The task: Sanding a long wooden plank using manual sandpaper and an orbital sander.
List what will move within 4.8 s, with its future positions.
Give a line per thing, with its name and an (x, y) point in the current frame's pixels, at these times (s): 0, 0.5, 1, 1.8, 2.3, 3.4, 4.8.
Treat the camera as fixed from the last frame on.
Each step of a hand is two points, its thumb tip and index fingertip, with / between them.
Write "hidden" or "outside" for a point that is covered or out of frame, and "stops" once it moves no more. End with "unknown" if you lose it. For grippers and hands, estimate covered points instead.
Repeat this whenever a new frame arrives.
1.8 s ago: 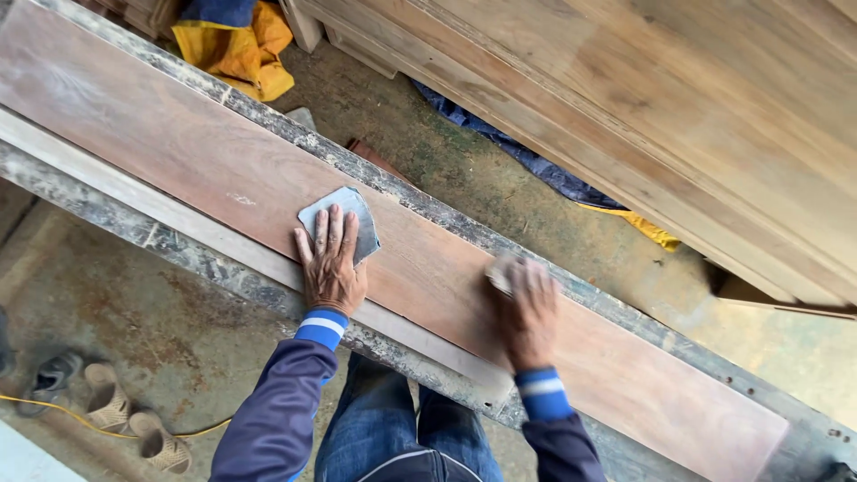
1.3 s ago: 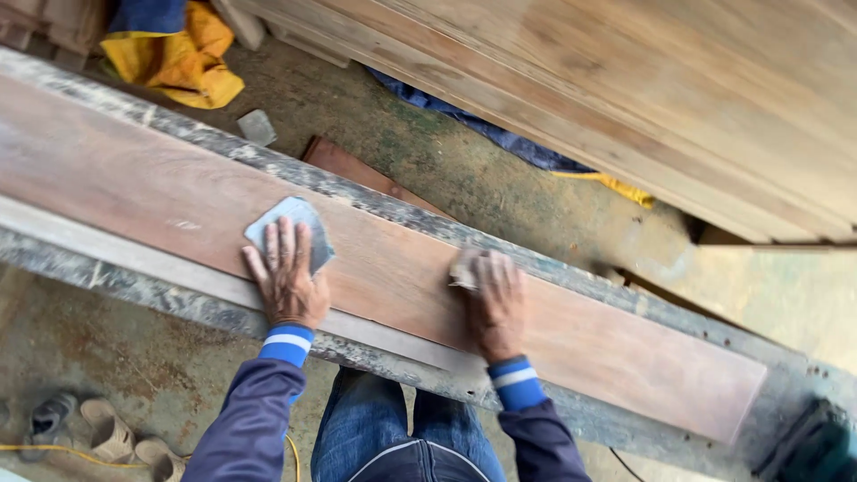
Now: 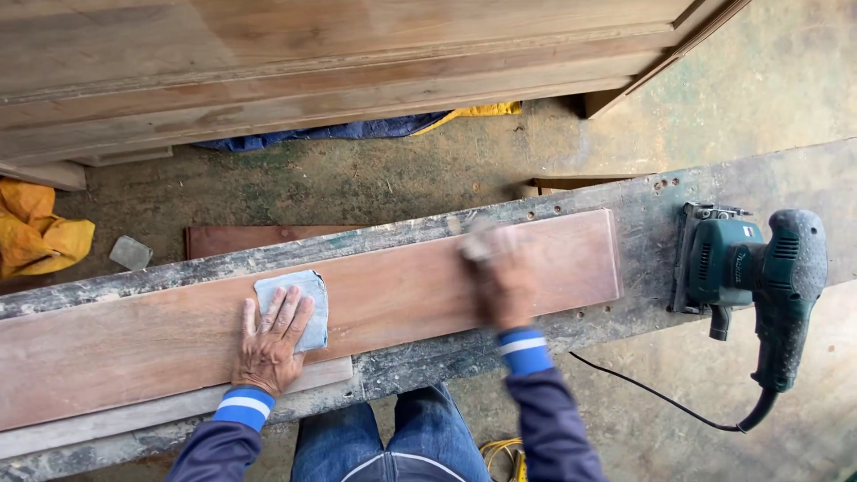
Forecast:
light blue sandpaper sheet: (292, 311) (292, 311) (289, 312) (292, 308) (357, 301) (462, 304) (500, 299)
folded brown sandpaper: (482, 244) (428, 319) (451, 324) (583, 264) (582, 270) (593, 262) (593, 262)
left hand: (305, 347)/(310, 300) (302, 346)/(310, 301) (300, 348)/(306, 302) (303, 345)/(309, 301) (363, 330)/(382, 294) (462, 292)/(442, 275) (492, 326)/(523, 297)
right hand: (487, 261)/(490, 234) (441, 333)/(439, 302) (460, 328)/(470, 304) (558, 275)/(575, 259) (570, 282)/(586, 266) (579, 272)/(603, 258) (579, 273)/(604, 258)

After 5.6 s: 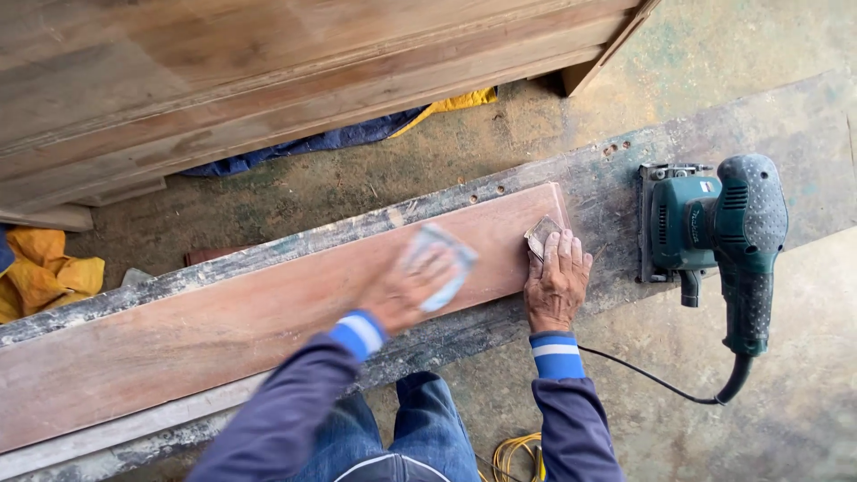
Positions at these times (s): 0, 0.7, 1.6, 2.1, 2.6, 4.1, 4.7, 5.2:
light blue sandpaper sheet: (438, 266) (332, 290) stops
folded brown sandpaper: (545, 238) (420, 286) (511, 281) (517, 277) (474, 295) (417, 285) (409, 242) (408, 229)
left hand: (432, 293)/(459, 266) (332, 317)/(354, 287) (328, 314)/(353, 283) (331, 315)/(351, 283) stops
right hand: (534, 253)/(555, 234) (432, 291)/(440, 269) (507, 285)/(527, 273) (510, 285)/(531, 274) (471, 303)/(491, 288) (431, 287)/(439, 266) (427, 252)/(428, 225) (424, 246)/(414, 219)

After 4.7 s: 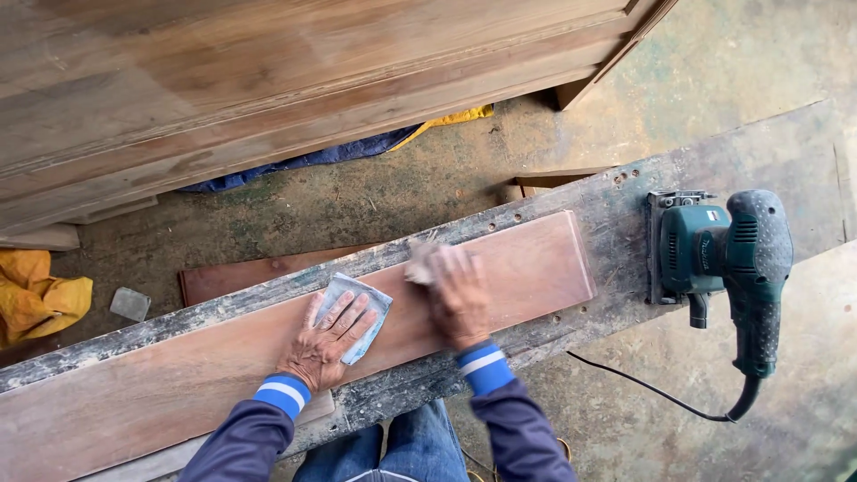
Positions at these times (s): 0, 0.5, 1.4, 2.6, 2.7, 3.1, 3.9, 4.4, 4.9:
light blue sandpaper sheet: (354, 316) (351, 315) (348, 310) (132, 371) (135, 368) (135, 367) (469, 282) (366, 312) (234, 356)
folded brown sandpaper: (427, 264) (427, 252) (498, 289) (435, 309) (267, 356) (398, 323) (526, 264) (525, 260) (494, 264)
left hand: (346, 342)/(372, 310) (351, 343)/(372, 310) (347, 340)/(367, 305) (148, 395)/(156, 360) (151, 392)/(154, 359) (145, 396)/(154, 359) (464, 307)/(482, 279) (371, 339)/(385, 306) (245, 378)/(267, 343)
right hand: (445, 274)/(446, 248) (443, 269)/(434, 242) (494, 293)/(498, 272) (425, 315)/(438, 294) (280, 367)/(282, 341) (390, 333)/(398, 315) (517, 274)/(530, 260) (512, 271)/(531, 257) (477, 272)/(489, 254)

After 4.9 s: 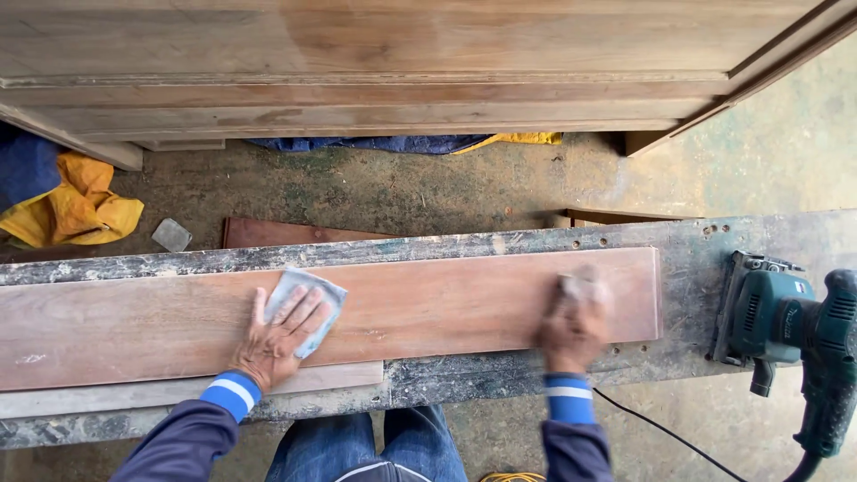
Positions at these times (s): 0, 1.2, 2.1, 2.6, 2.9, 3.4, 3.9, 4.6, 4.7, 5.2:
folded brown sandpaper: (578, 287) (400, 304) (587, 293) (559, 266) (365, 288) (433, 281) (453, 281) (401, 324) (431, 333) (444, 332)
right hand: (559, 291)/(576, 276) (412, 315)/(428, 291) (565, 301)/(574, 289) (530, 278)/(538, 257) (382, 301)/(384, 275) (445, 292)/(456, 269) (454, 291)/(467, 267) (404, 343)/(416, 315) (440, 345)/(444, 323) (455, 341)/(459, 323)

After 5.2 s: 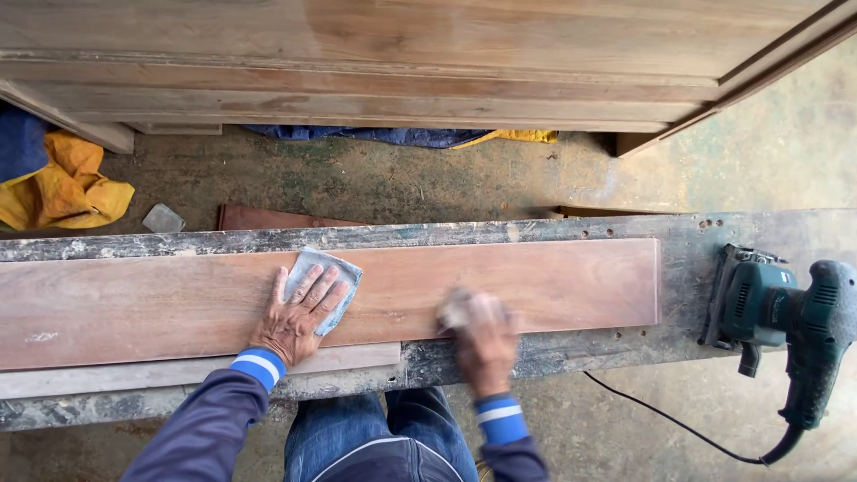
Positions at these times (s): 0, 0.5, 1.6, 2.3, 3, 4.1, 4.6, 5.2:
light blue sandpaper sheet: (323, 289) (322, 290) (306, 283) (298, 285) (302, 282) (305, 286) stops
folded brown sandpaper: (458, 311) (513, 312) (621, 293) (590, 307) (569, 313) (614, 258) (539, 259) (607, 236)
left hand: (326, 323)/(345, 284) (325, 323)/(343, 285) (314, 314)/(332, 283) (310, 311)/(320, 284) (312, 311)/(323, 283) (314, 316)/(327, 284) stops
right hand: (469, 319)/(473, 301) (505, 325)/(509, 307) (602, 302)/(613, 290) (582, 314)/(597, 301) (572, 325)/(585, 313) (599, 265)/(598, 252) (551, 267)/(553, 250) (591, 250)/(600, 232)

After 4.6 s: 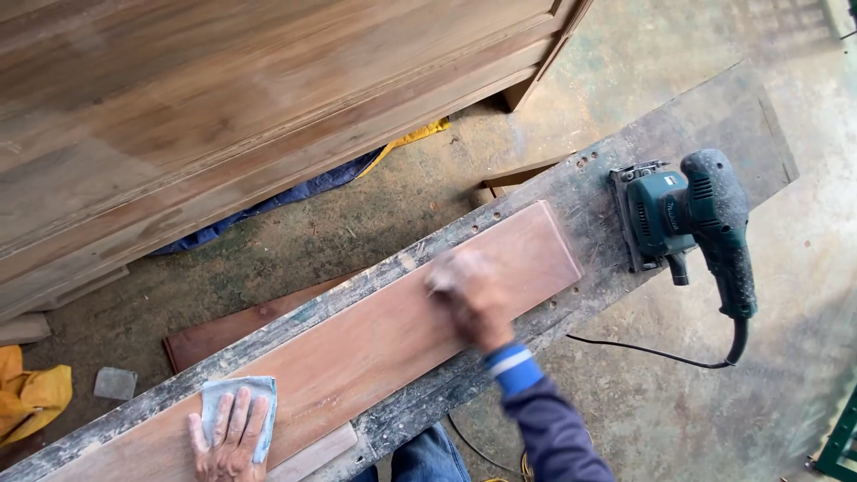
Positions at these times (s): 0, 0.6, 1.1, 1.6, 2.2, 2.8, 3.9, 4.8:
folded brown sandpaper: (446, 277) (500, 223) (433, 263) (347, 379) (419, 371) (515, 309) (546, 231) (386, 389)
right hand: (460, 279)/(454, 263) (493, 242)/(492, 222) (449, 282)/(431, 266) (362, 382)/(352, 357) (427, 376)/(424, 352) (506, 324)/(505, 310) (532, 246)/(533, 233) (388, 408)/(391, 383)

